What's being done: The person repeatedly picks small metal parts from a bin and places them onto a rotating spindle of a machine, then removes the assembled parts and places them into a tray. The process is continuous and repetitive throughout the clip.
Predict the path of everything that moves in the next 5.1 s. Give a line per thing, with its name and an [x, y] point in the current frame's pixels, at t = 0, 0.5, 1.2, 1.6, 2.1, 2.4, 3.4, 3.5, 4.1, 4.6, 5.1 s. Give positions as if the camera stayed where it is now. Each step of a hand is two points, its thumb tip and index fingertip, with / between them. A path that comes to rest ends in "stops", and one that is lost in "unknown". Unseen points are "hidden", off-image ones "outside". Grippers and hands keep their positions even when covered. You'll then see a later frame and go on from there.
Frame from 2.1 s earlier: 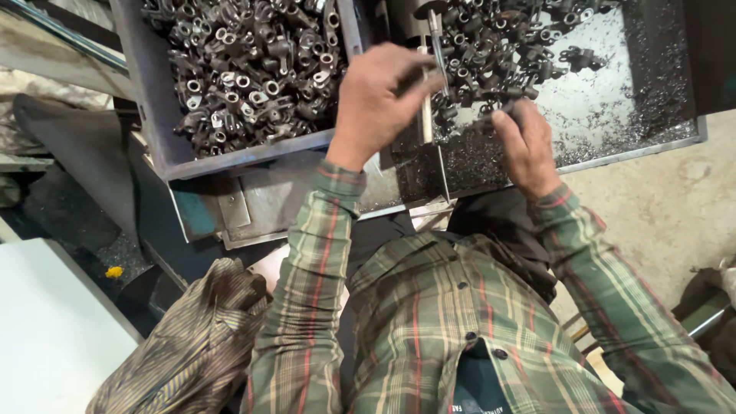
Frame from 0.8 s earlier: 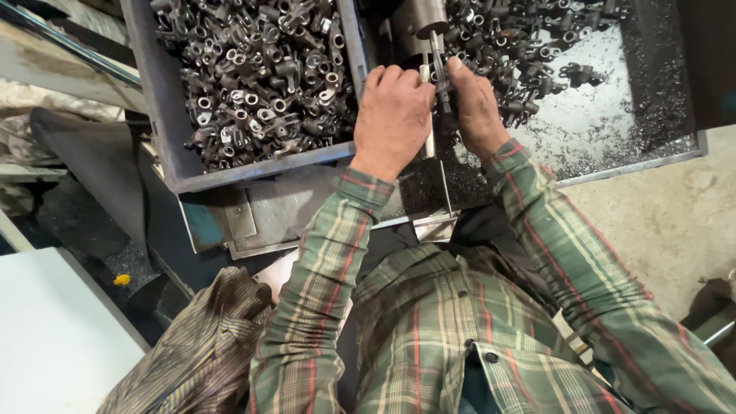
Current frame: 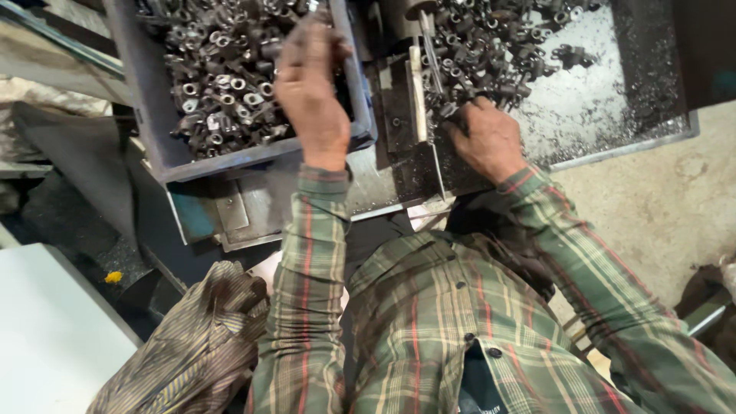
small metal rocker arm: [457, 115] [445, 99] [437, 80] [425, 71] [354, 27] hidden hidden hidden hidden hidden hidden
small metal rocker arm: hidden hidden hidden hidden [511, 103] [512, 103] [440, 98] [440, 98] [439, 79] [435, 78] [381, 22]
left hand: [334, 39]/[336, 22] [432, 110]/[422, 103] [421, 84]/[422, 84] [413, 82]/[409, 80] [362, 63]/[364, 51] [353, 46]/[353, 34] [425, 106]/[418, 101] [424, 103]/[417, 99] [422, 90]/[422, 89] [420, 84]/[418, 86] [374, 57]/[377, 45]
right hand: [448, 123]/[466, 120] [462, 71]/[456, 97] [447, 44]/[434, 77] [439, 45]/[421, 81] [496, 118]/[507, 94] [509, 115]/[512, 94] [452, 83]/[446, 79] [448, 76]/[444, 74] [452, 56]/[446, 58] [445, 53]/[446, 59] [496, 118]/[512, 119]

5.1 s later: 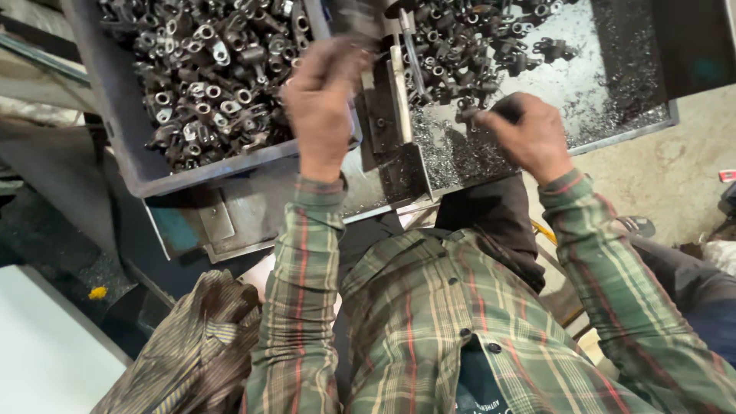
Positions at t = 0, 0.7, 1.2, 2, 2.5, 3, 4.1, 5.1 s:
small metal rocker arm: [471, 114] [431, 110] [385, 112] [336, 88] [314, 70] [333, 85] [407, 91] hidden
small metal rocker arm: hidden hidden hidden hidden hidden hidden [504, 108] [426, 111]
left hand: [354, 57]/[357, 44] [431, 131]/[408, 71] [386, 125]/[378, 84] [330, 101]/[307, 73] [322, 72]/[313, 44] [319, 88]/[315, 72] [390, 98]/[389, 87] [422, 129]/[396, 83]
right hand: [480, 113]/[496, 113] [453, 108]/[456, 93] [410, 108]/[411, 97] [362, 85]/[360, 69] [330, 58]/[335, 71] [358, 42]/[337, 83] [490, 108]/[494, 110] [449, 110]/[454, 93]

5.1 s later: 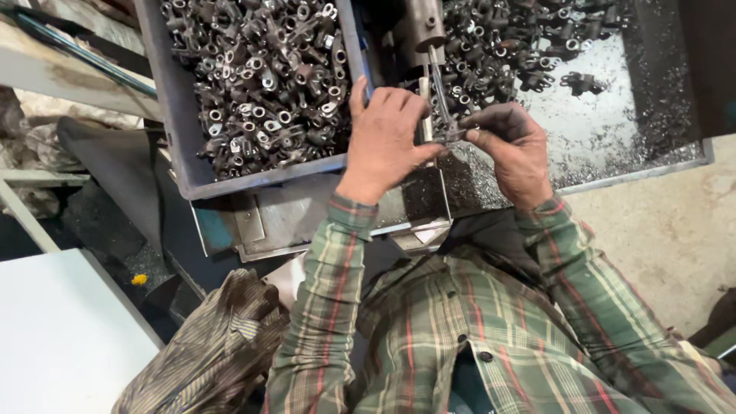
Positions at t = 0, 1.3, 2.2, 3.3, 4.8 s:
small metal rocker arm: [451, 136] [462, 134] [456, 113] hidden hidden
small metal rocker arm: [583, 84] [583, 84] [583, 84] [583, 84] [533, 92]
left hand: [446, 153]/[424, 109] [441, 136]/[439, 120] [436, 117]/[438, 112] [317, 33]/[297, 15] [245, 248]/[238, 231]
right hand: [474, 136]/[480, 120] [486, 135]/[477, 117] [475, 111]/[472, 97] [515, 153]/[518, 121] [510, 92]/[518, 76]

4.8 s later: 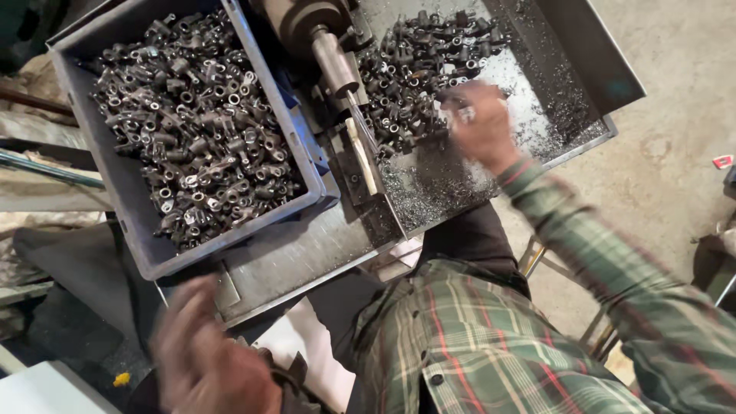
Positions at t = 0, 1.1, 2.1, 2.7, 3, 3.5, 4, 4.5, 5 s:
small metal rocker arm: [455, 108] [427, 83] [390, 159] [385, 147] [385, 139] [379, 137] [362, 150] hidden hidden
small metal rocker arm: hidden hidden hidden hidden hidden hidden hidden [459, 105] [386, 145]
left hand: [211, 313]/[201, 298] [392, 254]/[388, 243] [385, 172]/[378, 154] [377, 162]/[371, 143] [375, 155]/[371, 135] [377, 158]/[366, 135] [348, 162]/[347, 155] [377, 156]/[358, 139] [374, 157]/[370, 155]
right hand: [436, 113]/[439, 98] [435, 108]/[440, 104] [408, 151]/[403, 137] [400, 136]/[398, 126] [398, 129]/[395, 116] [393, 127]/[389, 114] [433, 150]/[432, 131] [465, 111]/[466, 99] [401, 143]/[394, 128]

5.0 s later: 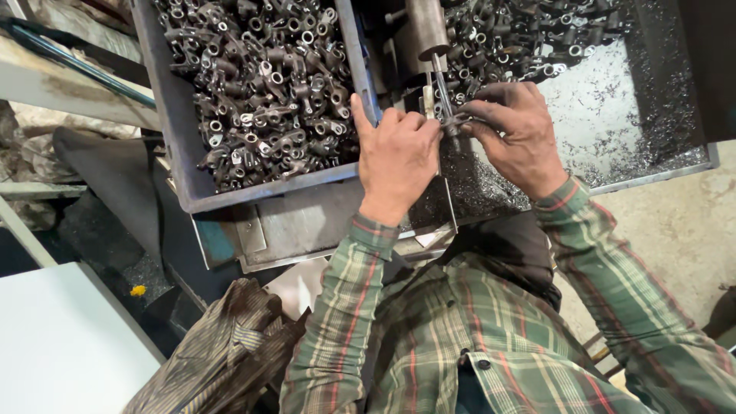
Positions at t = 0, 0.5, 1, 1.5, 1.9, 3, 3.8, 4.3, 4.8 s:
small metal rocker arm: [452, 123] [448, 113] [446, 105] [438, 114] hidden hidden hidden hidden hidden
small metal rocker arm: hidden hidden hidden hidden [525, 137] [456, 135] [452, 130] [459, 127] [463, 125]
left hand: [435, 133]/[432, 130] [426, 125]/[429, 115] [431, 122]/[430, 109] [416, 126]/[416, 121] [381, 105]/[382, 92] [446, 147]/[432, 113] [448, 142]/[437, 108] [436, 136]/[438, 124] [435, 133]/[440, 117]
right hand: [468, 124]/[467, 106] [464, 111]/[463, 91] [460, 89]/[460, 90] [505, 128]/[496, 136] [507, 144]/[535, 142] [480, 132]/[480, 118] [464, 138]/[468, 118] [478, 134]/[477, 116] [474, 126]/[474, 110]

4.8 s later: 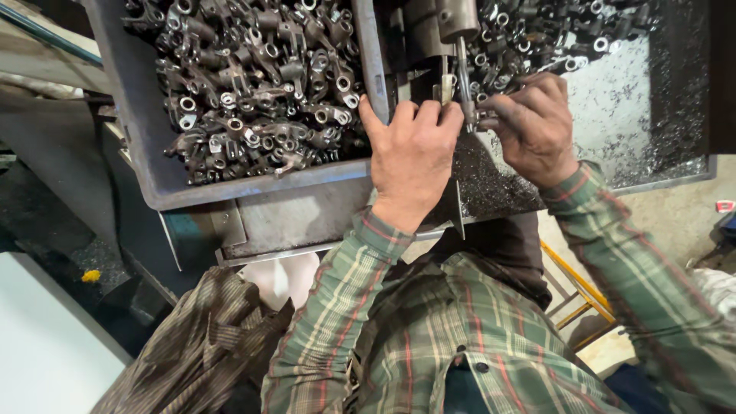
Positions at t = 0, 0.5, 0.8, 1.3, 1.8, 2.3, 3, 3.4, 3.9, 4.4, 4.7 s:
small metal rocker arm: [473, 117] [464, 111] [462, 104] [466, 140] hidden hidden hidden hidden hidden hidden hidden
small metal rocker arm: hidden hidden hidden hidden [494, 98] [460, 130] [466, 132] [470, 134] [469, 117] [468, 114] [465, 110]
left hand: [442, 125]/[450, 107] [442, 124]/[446, 97] [447, 127]/[445, 94] [443, 141]/[439, 135] [410, 99]/[396, 67] [457, 146]/[441, 106] [458, 145]/[449, 113] [459, 137]/[450, 126] [443, 124]/[445, 117] [442, 121]/[449, 108] [436, 120]/[444, 101]
right hand: [482, 118]/[485, 101] [478, 109]/[480, 94] [482, 104]/[481, 88] [477, 155]/[483, 130] [488, 101]/[496, 94] [483, 124]/[480, 111] [479, 131]/[479, 108] [484, 142]/[486, 123] [485, 128]/[489, 109] [481, 119]/[485, 102] [480, 115]/[483, 96]

